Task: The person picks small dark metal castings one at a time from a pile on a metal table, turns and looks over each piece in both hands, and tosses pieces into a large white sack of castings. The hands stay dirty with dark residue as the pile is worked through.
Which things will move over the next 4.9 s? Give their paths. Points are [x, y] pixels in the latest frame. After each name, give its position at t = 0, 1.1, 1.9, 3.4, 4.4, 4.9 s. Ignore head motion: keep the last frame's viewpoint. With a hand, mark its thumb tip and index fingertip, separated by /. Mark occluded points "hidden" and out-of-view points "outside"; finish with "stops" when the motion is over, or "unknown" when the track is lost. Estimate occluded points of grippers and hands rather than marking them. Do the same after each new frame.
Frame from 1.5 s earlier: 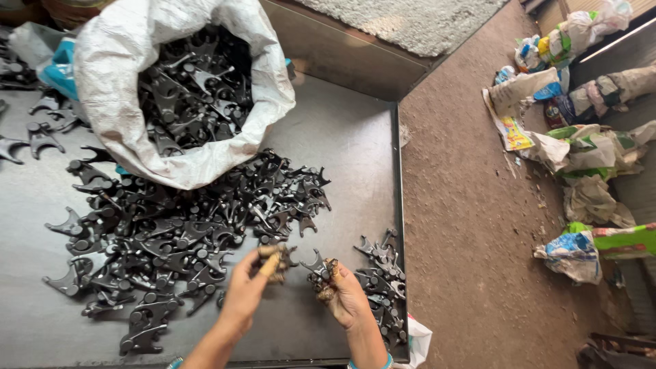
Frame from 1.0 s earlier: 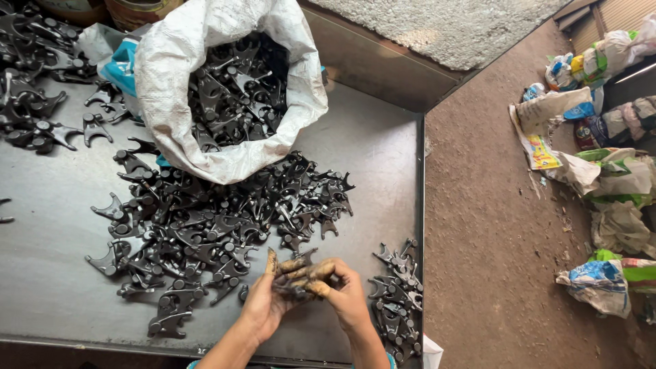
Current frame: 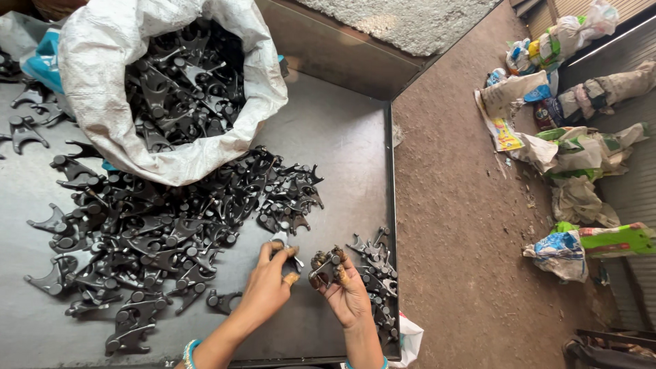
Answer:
handful of dark metal castings: [284, 250] [262, 277] [256, 288] [259, 286] hidden hidden
dark forked metal casting: hidden [285, 247] [308, 253] hidden hidden hidden
left hand: [292, 276]/[293, 250] [270, 275]/[266, 255] [244, 266]/[263, 264] [246, 264]/[265, 263] [274, 214]/[273, 178] [283, 245]/[285, 221]
right hand: [342, 269]/[338, 253] [314, 269]/[325, 249] [316, 254]/[324, 239] [293, 267]/[298, 251] [300, 263]/[305, 256] [325, 265]/[332, 252]

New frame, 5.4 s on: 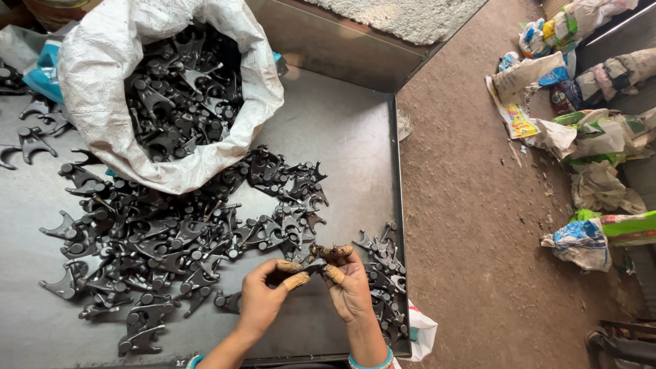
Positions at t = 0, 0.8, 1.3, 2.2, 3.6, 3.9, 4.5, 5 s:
handful of dark metal castings: hidden [263, 281] [270, 280] [273, 281] [284, 280] [283, 280] [275, 259] hidden
left hand: [302, 277]/[297, 269] [273, 262]/[262, 238] [281, 262]/[272, 242] [265, 263]/[274, 258] [266, 261]/[282, 259] [265, 259]/[281, 256] [261, 237]/[276, 232] [193, 151]/[204, 132]
right hand: [330, 269]/[338, 251] [278, 235]/[291, 210] [322, 266]/[323, 242] [340, 251]/[336, 243] [308, 248]/[318, 240] [342, 248]/[341, 242] [308, 257]/[316, 241] [299, 263]/[306, 242]

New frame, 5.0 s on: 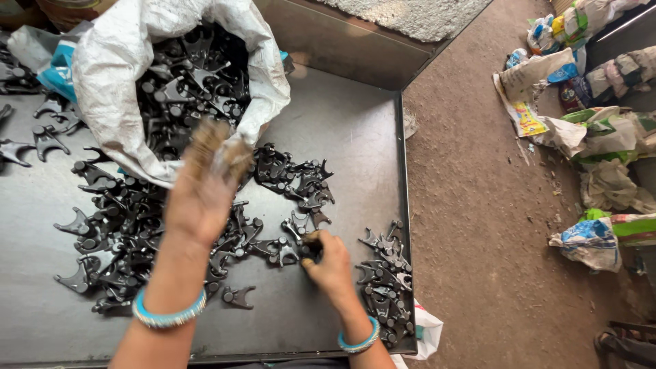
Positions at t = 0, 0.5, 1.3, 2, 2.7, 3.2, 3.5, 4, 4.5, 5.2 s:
dark forked metal casting: [310, 249] [294, 267] hidden hidden hidden hidden hidden hidden hidden hidden
handful of dark metal castings: hidden hidden [270, 273] [273, 276] [271, 280] [283, 289] [285, 281] [263, 271] [268, 250] hidden
dark forked metal casting: hidden hidden [294, 230] [294, 230] [294, 230] [294, 230] [294, 230] [294, 230] [297, 230] [302, 253]
left hand: [202, 149]/[212, 129] [270, 256]/[288, 255] [277, 257]/[271, 253] [279, 272]/[283, 265] [263, 264]/[273, 258] [277, 272]/[288, 268] [268, 264]/[285, 263] [251, 253]/[257, 247] [258, 226]/[274, 224] [291, 261]/[286, 245]
right hand: [305, 260]/[312, 240] [315, 261]/[313, 246] [322, 260]/[315, 252] [344, 252]/[341, 251] [305, 254]/[295, 235] [321, 260]/[328, 240] [308, 270]/[305, 256] [312, 270]/[319, 252] [300, 237]/[305, 225] [315, 250]/[319, 237]

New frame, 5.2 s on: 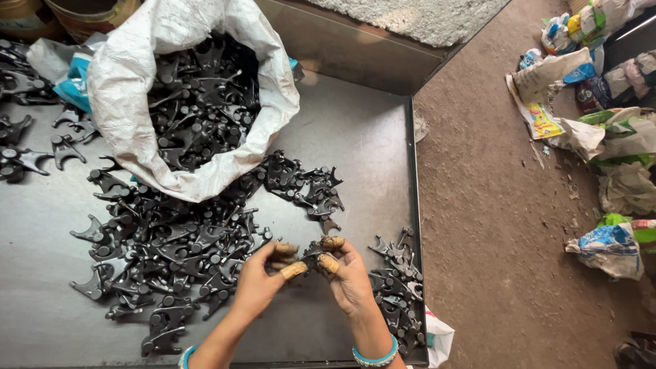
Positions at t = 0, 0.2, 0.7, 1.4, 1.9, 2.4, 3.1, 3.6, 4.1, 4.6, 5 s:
pile of dark metal castings: [172, 256] [172, 256] [172, 256] [183, 252] [219, 252] [289, 203] stops
dark forked metal casting: hidden hidden hidden hidden hidden hidden [322, 284] [335, 281] [320, 281] [298, 283] hidden
handful of dark metal castings: hidden hidden hidden hidden hidden hidden hidden hidden hidden [265, 286] [250, 291]
left hand: [300, 268]/[296, 251] [293, 270]/[290, 264] [284, 262]/[284, 263] [151, 334]/[97, 258] [224, 313]/[169, 258] [280, 267]/[257, 209] [300, 296]/[295, 274] [293, 286]/[294, 270] [299, 280]/[301, 279] [254, 259]/[273, 262] [248, 267]/[257, 263]
right hand: [324, 257]/[328, 243] [323, 262]/[322, 248] [319, 256]/[309, 260] [196, 324]/[179, 272] [261, 311]/[248, 274] [320, 258]/[318, 227] [322, 294]/[325, 271] [347, 281]/[343, 261] [336, 276]/[333, 276] [305, 295]/[313, 270] [311, 301]/[316, 288]

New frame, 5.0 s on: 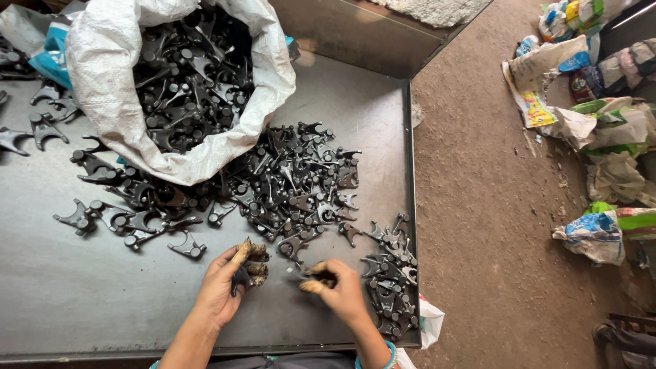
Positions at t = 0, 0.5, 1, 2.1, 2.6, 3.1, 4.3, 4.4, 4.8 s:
dark forked metal casting: [311, 275] [293, 244] hidden hidden hidden hidden hidden hidden hidden
handful of dark metal castings: [244, 276] [279, 280] [258, 278] [263, 268] [285, 285] [278, 281] [186, 56] hidden hidden
left hand: [242, 252]/[251, 248] [271, 251]/[287, 257] [266, 261]/[268, 248] [255, 234]/[276, 243] [280, 253]/[297, 254] [270, 255]/[285, 254] [165, 83]/[184, 70] [217, 135]/[222, 118] [294, 273]/[282, 238]
right hand: [306, 285]/[311, 273] [311, 256]/[309, 247] [314, 281]/[317, 262] [334, 278]/[331, 258] [347, 257]/[333, 258] [336, 240]/[346, 225] [321, 229]/[322, 208] [329, 234]/[330, 219] [326, 253]/[335, 237]

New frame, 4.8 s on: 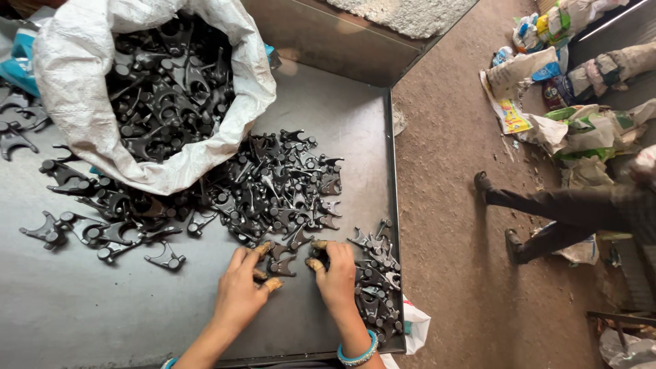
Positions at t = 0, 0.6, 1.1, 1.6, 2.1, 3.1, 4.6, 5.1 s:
dark forked metal casting: [280, 265] [264, 287] hidden hidden hidden hidden hidden hidden
dark forked metal casting: hidden hidden [321, 263] [279, 267] hidden hidden hidden hidden
handful of dark metal castings: hidden hidden [273, 273] [250, 291] [254, 290] [250, 291] [243, 277] [260, 280]
dark forked metal casting: hidden hidden hidden [279, 246] [279, 246] [297, 255] hidden hidden
dark forked metal casting: hidden hidden hidden hidden hidden hidden [314, 257] [291, 260]
left hand: [278, 282]/[266, 246] [262, 262]/[271, 259] [276, 273]/[275, 256] [239, 261]/[256, 266] [253, 263]/[267, 263] [253, 260]/[268, 263] [227, 253]/[252, 251] [236, 255]/[266, 254]
right hand: [310, 261]/[319, 244] [295, 258]/[293, 235] [328, 268]/[335, 258] [286, 281]/[277, 258] [313, 273]/[317, 252] [309, 258]/[308, 238] [312, 261]/[320, 254] [301, 260]/[300, 249]

